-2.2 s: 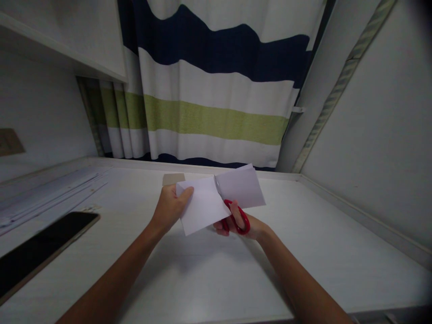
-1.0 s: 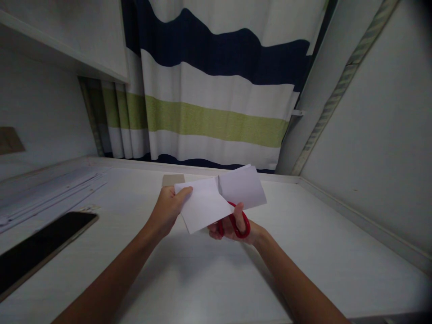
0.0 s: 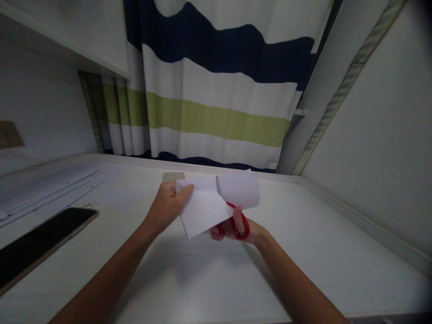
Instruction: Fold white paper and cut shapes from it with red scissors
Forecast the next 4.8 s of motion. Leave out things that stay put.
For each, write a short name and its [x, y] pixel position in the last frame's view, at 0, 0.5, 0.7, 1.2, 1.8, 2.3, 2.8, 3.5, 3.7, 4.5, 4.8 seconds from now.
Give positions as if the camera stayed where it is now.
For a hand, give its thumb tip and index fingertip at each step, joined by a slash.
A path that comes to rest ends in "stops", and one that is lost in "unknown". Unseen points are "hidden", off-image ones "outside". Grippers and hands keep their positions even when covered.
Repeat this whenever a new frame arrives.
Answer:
red scissors: [231, 215] [230, 212] [230, 212] [229, 211] [229, 209] [227, 208] [219, 214] stops
creased white paper: [204, 204] [203, 204] [202, 204] [202, 204] [201, 204] [198, 204] [191, 218] [190, 221] stops
left hand: [195, 188]/[193, 200] [195, 189]/[191, 201] [194, 188]/[191, 201] [195, 187]/[191, 201] [195, 187]/[189, 202] [189, 186]/[192, 182] [194, 193]/[196, 197] [194, 194]/[203, 191] stops
right hand: [239, 207]/[215, 219] [232, 201]/[214, 220] [231, 201]/[214, 223] [228, 201]/[218, 225] [228, 202]/[219, 224] [226, 204]/[223, 226] [216, 216]/[218, 233] [218, 215]/[222, 237] stops

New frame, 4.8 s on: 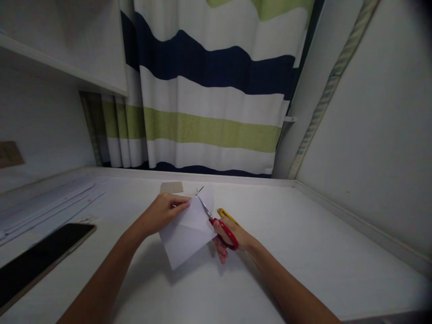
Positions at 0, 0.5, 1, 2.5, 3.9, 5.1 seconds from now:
red scissors: [215, 222] [230, 205] [235, 203] [247, 201] [242, 201] [241, 201]
creased white paper: [187, 231] [192, 212] [208, 210] [212, 200] [210, 195] [206, 207]
white paper offcut: [207, 200] [198, 227] stops
left hand: [191, 204]/[199, 202] [186, 191]/[185, 193] [204, 204]/[204, 201] [203, 201]/[211, 201] [197, 197]/[210, 199] [196, 202]/[200, 201]
right hand: [213, 223]/[218, 245] [224, 199]/[215, 213] [221, 205]/[224, 212] [235, 197]/[234, 204] [227, 200]/[228, 202] [231, 200]/[227, 207]

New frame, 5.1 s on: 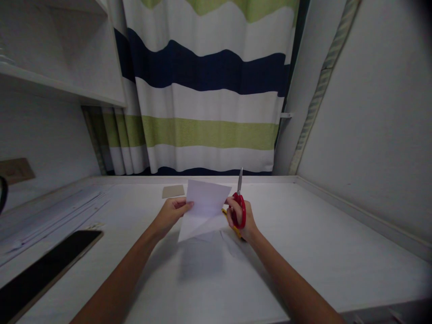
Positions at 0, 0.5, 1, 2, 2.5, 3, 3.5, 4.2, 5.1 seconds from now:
red scissors: [238, 200] [237, 202] [240, 200] [218, 215] [217, 210] [211, 215] [211, 223] [210, 232] [210, 230]
creased white paper: [205, 208] [206, 208] [207, 197] [186, 197] [185, 197] [185, 197] [185, 195] [186, 195] [191, 197]
left hand: [195, 203]/[199, 202] [200, 216]/[204, 202] [195, 202]/[196, 198] [170, 193]/[164, 190] [170, 194]/[163, 188] [170, 193]/[162, 187] [167, 190]/[160, 185] [169, 190]/[164, 186] [173, 191]/[169, 187]
right hand: [228, 199]/[225, 206] [225, 201]/[229, 207] [227, 199]/[229, 203] [217, 221]/[219, 221] [214, 216]/[214, 208] [207, 228]/[210, 216] [202, 238]/[204, 229] [209, 223]/[201, 246] [210, 218]/[198, 245]

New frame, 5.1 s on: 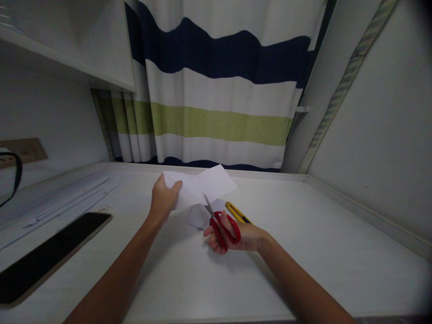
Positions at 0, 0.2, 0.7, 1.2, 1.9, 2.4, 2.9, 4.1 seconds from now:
red scissors: [218, 222] [218, 223] [219, 220] [219, 219] [219, 219] [219, 218] [218, 218] [222, 210]
creased white paper: [199, 187] [199, 188] [198, 188] [199, 188] [201, 186] [200, 186] [200, 186] [205, 176]
right hand: [219, 210]/[206, 236] [219, 209]/[206, 235] [222, 207]/[206, 235] [222, 206]/[206, 234] [223, 206]/[208, 233] [222, 207]/[209, 230] [222, 207]/[209, 231] [221, 206]/[213, 220]

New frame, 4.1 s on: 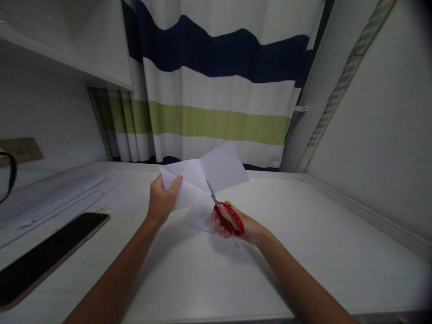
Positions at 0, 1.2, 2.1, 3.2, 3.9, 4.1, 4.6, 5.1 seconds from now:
creased white paper: [204, 176] [204, 175] [203, 176] [198, 172] [191, 178] [194, 180] [198, 184] [199, 184]
left hand: [182, 178]/[180, 176] [183, 179]/[181, 185] [182, 179]/[181, 185] [175, 176]/[175, 180] [172, 178]/[171, 188] [175, 180]/[172, 189] [178, 182]/[176, 190] [179, 182]/[177, 189]
right hand: [220, 206]/[212, 220] [220, 207]/[214, 222] [220, 207]/[216, 224] [219, 220]/[213, 228] [211, 222]/[219, 220] [216, 219]/[216, 214] [211, 224]/[217, 218] [210, 240]/[215, 220]

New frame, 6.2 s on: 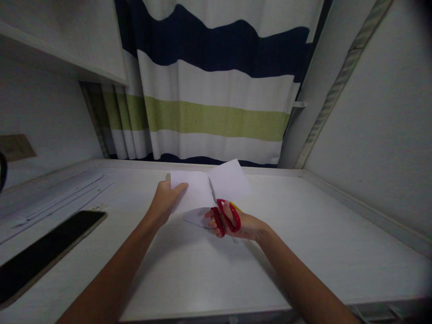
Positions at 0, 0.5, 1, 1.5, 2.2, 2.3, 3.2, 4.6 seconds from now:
red scissors: [220, 208] [222, 207] [222, 203] [223, 203] [224, 201] [224, 201] [224, 199] [221, 204]
left hand: [189, 185]/[189, 187] [189, 184]/[189, 186] [189, 183]/[187, 185] [189, 182]/[187, 184] [191, 183]/[188, 187] [191, 183]/[187, 187] [191, 184]/[188, 189] [188, 179]/[186, 178]
right hand: [225, 200]/[208, 218] [227, 199]/[208, 217] [224, 198]/[208, 215] [223, 198]/[210, 214] [223, 197]/[219, 216] [223, 197]/[217, 215] [222, 197]/[219, 214] [216, 209]/[223, 217]

